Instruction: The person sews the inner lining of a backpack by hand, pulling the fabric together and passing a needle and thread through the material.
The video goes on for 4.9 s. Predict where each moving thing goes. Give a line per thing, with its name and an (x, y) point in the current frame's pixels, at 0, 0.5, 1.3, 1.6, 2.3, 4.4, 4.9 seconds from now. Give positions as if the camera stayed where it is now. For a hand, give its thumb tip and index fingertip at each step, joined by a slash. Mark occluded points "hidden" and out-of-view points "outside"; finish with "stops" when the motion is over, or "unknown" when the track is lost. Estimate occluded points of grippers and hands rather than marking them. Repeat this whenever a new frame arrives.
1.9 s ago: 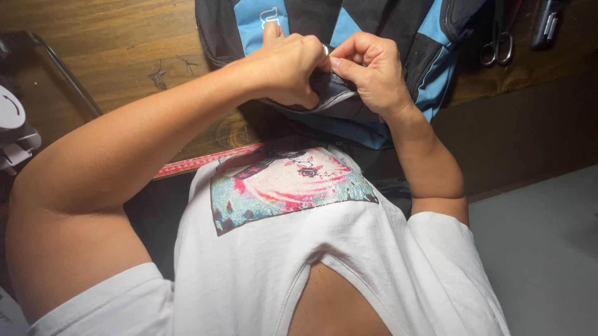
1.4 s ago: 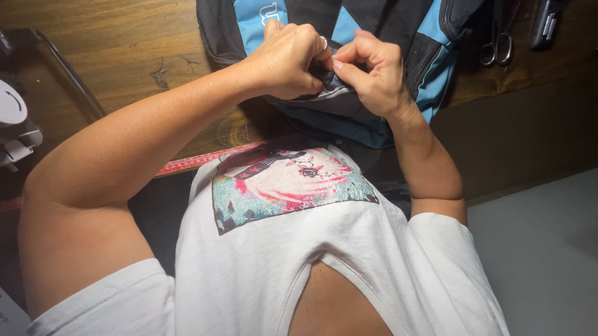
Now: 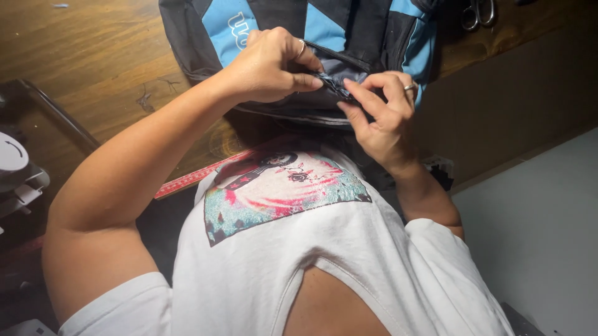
black and blue backpack: (320, 39) (306, 40) (299, 48) (301, 47) (306, 43) (302, 19) (312, 37)
left hand: (323, 84)/(322, 74) (309, 88)/(312, 73) (303, 104)/(304, 105) (315, 106)/(317, 91) (314, 85)/(314, 74) (316, 56)/(316, 55) (320, 63)/(321, 65)
right hand: (342, 96)/(345, 82) (330, 78)/(333, 73) (333, 102)/(327, 107) (337, 92)/(326, 96) (325, 66)/(325, 71) outside/(311, 8) (339, 63)/(345, 69)

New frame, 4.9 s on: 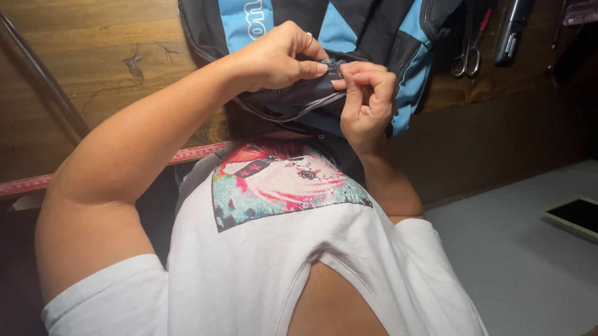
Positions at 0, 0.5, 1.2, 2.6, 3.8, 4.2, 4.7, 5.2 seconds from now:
black and blue backpack: (327, 43) (326, 43) (331, 45) (333, 39) (337, 41) (330, 65) (329, 80) (329, 61)
yellow-headed sewing pin: hidden hidden hidden hidden (347, 83) (335, 135) (336, 145) (343, 91)
left hand: (326, 70)/(326, 73) (325, 69)/(326, 73) (329, 76)/(333, 72) (335, 81)/(334, 64) (334, 95)/(341, 81) (327, 117)/(328, 124) (337, 139)/(330, 138) (325, 105)/(326, 90)
right hand: (350, 75)/(354, 83) (345, 78)/(342, 82) (344, 70)/(355, 71) (342, 51)/(349, 54) (349, 94)/(355, 86) (344, 138)/(342, 140) (343, 145)/(336, 146) (346, 101)/(354, 97)

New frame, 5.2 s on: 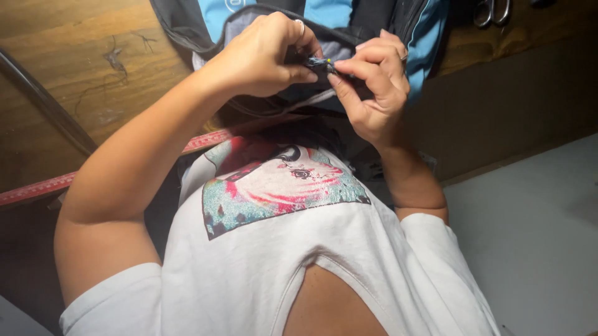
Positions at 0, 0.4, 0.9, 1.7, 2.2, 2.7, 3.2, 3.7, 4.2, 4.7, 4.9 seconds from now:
black and blue backpack: (308, 28) (303, 19) (301, 8) (313, 28) (313, 24) (311, 25) (309, 19) (310, 16) (311, 12) (308, 7) (312, 7)
yellow-headed sewing pin: (329, 62) (324, 49) (374, 55) (376, 66) (378, 72) (378, 85) (371, 75) (365, 56) (370, 45) hidden hidden
left hand: (313, 80)/(312, 63) (318, 73)/(319, 55) (319, 69)/(325, 58) (329, 86)/(320, 93) (309, 72)/(334, 71) (321, 75)/(344, 71) (332, 77)/(346, 62) (324, 60)/(342, 48) (341, 61)/(347, 52) (345, 39)/(345, 36) (352, 34)/(346, 29)
right hand: (331, 73)/(339, 67) (332, 48)/(333, 53) (382, 56)/(380, 53) (345, 48)/(355, 48) (353, 89)/(360, 74) (362, 93)/(360, 89) (354, 86)/(356, 78) (342, 75)/(352, 69) (353, 65)/(363, 61) (366, 41)/(368, 41) (372, 26)/(374, 32)

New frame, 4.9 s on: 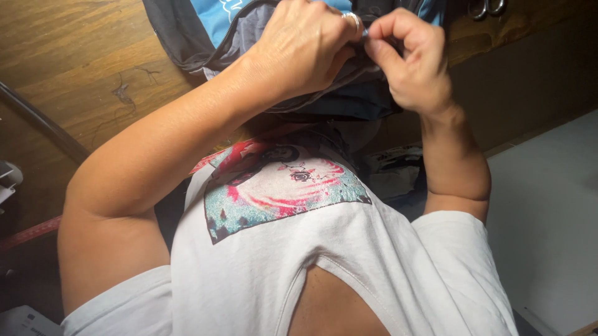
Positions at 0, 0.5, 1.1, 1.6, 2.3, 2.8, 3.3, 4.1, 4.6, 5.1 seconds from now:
black and blue backpack: (306, 26) (306, 23) (275, 6) outside outside outside (270, 4) (262, 7) stops
yellow-headed sewing pin: hidden hidden hidden hidden outside outside (298, 49) (283, 28) (278, 28) hidden
left hand: (347, 48)/(342, 43) (351, 45)/(347, 44) (289, 32)/(280, 20) (290, 34)/(274, 23) (291, 53)/(274, 26) (289, 32)/(280, 24) (287, 28)/(287, 21) (282, 34)/(287, 28) (283, 33)/(287, 24) (282, 39)/(277, 28)
right hand: (366, 39)/(369, 44) (358, 53)/(369, 42) (297, 11)/(298, 10) (299, 10)/(301, 11) (296, 17)/(303, 16) (296, 12)/(304, 10) (301, 58)/(310, 25) (293, 28)/(299, 27) (287, 29)/(297, 32) (288, 35)/(285, 41)

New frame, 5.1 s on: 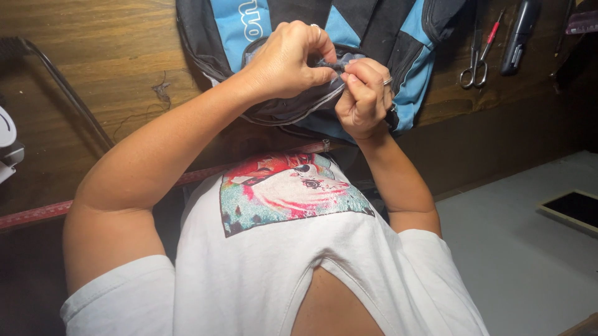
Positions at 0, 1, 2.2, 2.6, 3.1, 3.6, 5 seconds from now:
left hand: (332, 74)/(330, 64) (338, 82)/(325, 85) (338, 98)/(340, 77) (338, 94)/(338, 77) (333, 95)/(336, 80) (348, 88)/(354, 81) (365, 99)/(370, 91)
right hand: (352, 75)/(350, 80) (335, 93)/(341, 92) (346, 65)/(355, 61) (346, 78)/(347, 63) (350, 103)/(350, 96) (385, 108)/(374, 113) (379, 100)/(381, 110)

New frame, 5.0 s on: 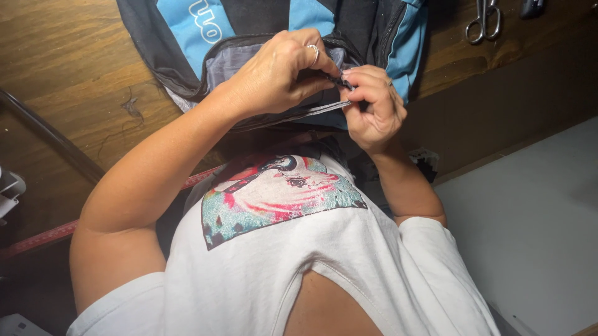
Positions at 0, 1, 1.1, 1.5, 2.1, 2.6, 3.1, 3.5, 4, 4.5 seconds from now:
black and blue backpack: (286, 35) (285, 45) (286, 45) (290, 49) (295, 46) (291, 39) (293, 40) (292, 38) (291, 34) (287, 31)
left hand: (334, 85)/(338, 75) (326, 94)/(327, 90) (330, 95)/(326, 100) (336, 107)/(326, 114) (336, 84)/(345, 88) (343, 87)/(342, 81) (341, 85)/(342, 82) (342, 88)/(346, 84) (343, 84)/(342, 78) (342, 80)/(346, 70)
right hand: (346, 86)/(350, 96) (348, 109)/(339, 112) (351, 115)/(349, 111) (342, 91)/(352, 76) (352, 84)/(354, 63) (343, 97)/(356, 89) (355, 104)/(350, 110) (355, 113)/(343, 114) (325, 96)/(342, 94) (351, 88)/(350, 83)

